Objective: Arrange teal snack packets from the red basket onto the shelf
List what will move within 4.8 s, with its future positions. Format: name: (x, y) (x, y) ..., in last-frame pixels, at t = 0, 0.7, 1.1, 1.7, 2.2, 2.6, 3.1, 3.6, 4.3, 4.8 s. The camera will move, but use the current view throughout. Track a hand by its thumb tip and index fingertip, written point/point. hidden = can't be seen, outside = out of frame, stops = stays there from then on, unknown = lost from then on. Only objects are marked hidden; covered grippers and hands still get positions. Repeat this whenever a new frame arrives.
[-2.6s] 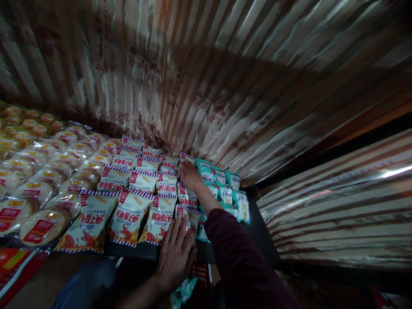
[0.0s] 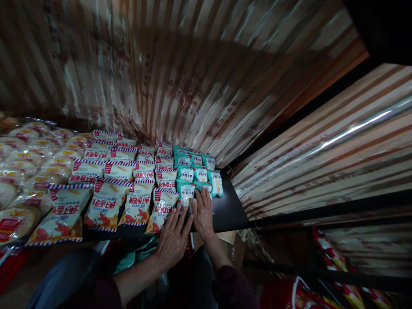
left hand: (187, 234)/(194, 216) (188, 224)/(190, 211) stops
right hand: (194, 200)/(195, 191) (191, 192)/(190, 183) (189, 178)/(189, 169) (184, 177)/(183, 169) (184, 169)/(185, 162) (179, 166)/(180, 160) stops

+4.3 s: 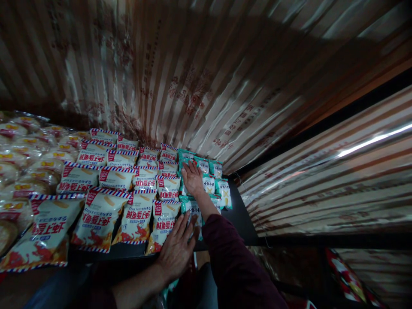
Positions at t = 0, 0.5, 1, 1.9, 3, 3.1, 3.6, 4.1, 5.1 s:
left hand: (195, 244)/(198, 228) (196, 244)/(199, 228) (191, 245)/(202, 226) (196, 267)/(207, 256) (187, 252)/(194, 237) (188, 251)/(195, 237) (188, 251)/(192, 242) (188, 253)/(192, 245) (189, 256)/(195, 240)
right hand: (184, 170)/(184, 164) (183, 170)/(183, 164) (184, 166)/(184, 160) (216, 227)/(223, 214) (211, 221)/(223, 208) (210, 224)/(223, 209) (179, 211)/(177, 196) (169, 212)/(168, 195) (158, 204)/(160, 186)

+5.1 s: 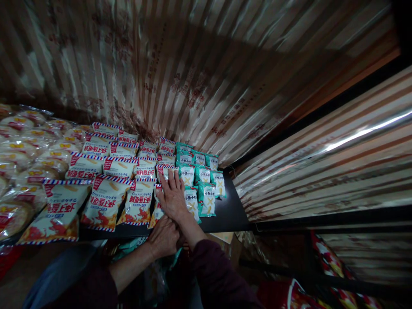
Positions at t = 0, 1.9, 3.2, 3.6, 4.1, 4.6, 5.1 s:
teal and white snack packet: hidden (145, 286) (146, 275) (146, 281) (153, 294) (155, 305) outside
left hand: (186, 235)/(191, 222) (140, 269)/(141, 256) (141, 268)/(140, 258) (145, 271)/(143, 261) (149, 278)/(145, 261) (153, 274)/(150, 268) (154, 268)/(150, 264)
right hand: (158, 191)/(160, 174) (154, 269)/(156, 252) (151, 277)/(156, 256) (155, 279)/(161, 253) (168, 273)/(160, 267) (166, 279)/(160, 272) (169, 281)/(157, 278)

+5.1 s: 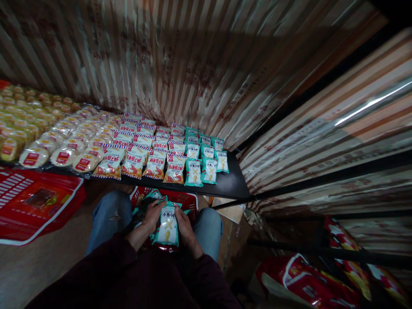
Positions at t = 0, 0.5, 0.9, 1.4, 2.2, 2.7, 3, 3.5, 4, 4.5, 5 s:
teal and white snack packet: (167, 226) (170, 221) (181, 214) (179, 212) (168, 212) (168, 212) (168, 212) (167, 213) (171, 212) (179, 213) (190, 203)
left hand: (168, 202)/(165, 203) (167, 199)/(166, 201) (170, 213)/(174, 206) (176, 214)/(173, 203) (172, 207)/(170, 203) (168, 207)/(170, 205) (167, 206)/(169, 205) (166, 205)/(168, 205) (169, 212)/(170, 210) (173, 214)/(174, 212) (184, 213)/(187, 201)
right hand: (177, 208)/(170, 211) (180, 205)/(173, 210) (190, 201)/(185, 202) (193, 201)/(183, 199) (183, 206)/(176, 201) (181, 210)/(177, 206) (181, 211)/(177, 207) (173, 219)/(173, 210) (170, 225)/(177, 208) (179, 220)/(182, 209) (194, 207)/(196, 196)

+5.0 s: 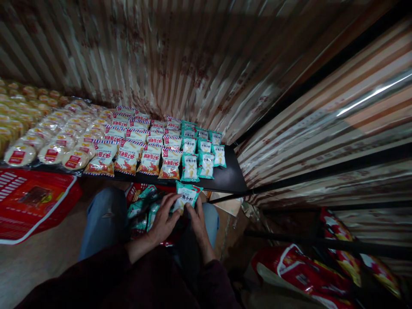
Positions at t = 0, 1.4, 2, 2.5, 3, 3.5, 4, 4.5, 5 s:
teal and white snack packet: (185, 198) (215, 183) (228, 171) (226, 168) stops
left hand: (179, 209)/(182, 197) (208, 195)/(211, 180) (229, 184)/(227, 171) (228, 180)/(227, 171) (226, 179)/(226, 170) (224, 181)/(225, 169) (226, 181)/(227, 169) (224, 183)/(228, 170) (222, 187)/(227, 178)
right hand: (189, 203)/(192, 191) (219, 183)/(221, 178) (235, 170)/(233, 168) (232, 166)/(231, 165) (231, 166)/(231, 164) (228, 170)/(232, 163) (228, 169)/(230, 162) (227, 168)/(228, 162) (224, 173)/(227, 165)

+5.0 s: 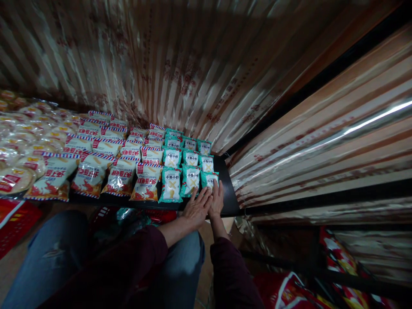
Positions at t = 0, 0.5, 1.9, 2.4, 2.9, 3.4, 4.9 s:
left hand: (208, 209)/(214, 197) (200, 207)/(208, 192) (155, 194)/(157, 178) (154, 195)/(158, 180) (155, 194)/(158, 180) (152, 199)/(156, 183) (138, 198)/(140, 182)
right hand: (211, 190)/(215, 180) (214, 187)/(220, 177) (168, 190)/(170, 177) (164, 191)/(166, 178) (165, 191)/(167, 178) (165, 191)/(167, 177) (142, 191)/(145, 176)

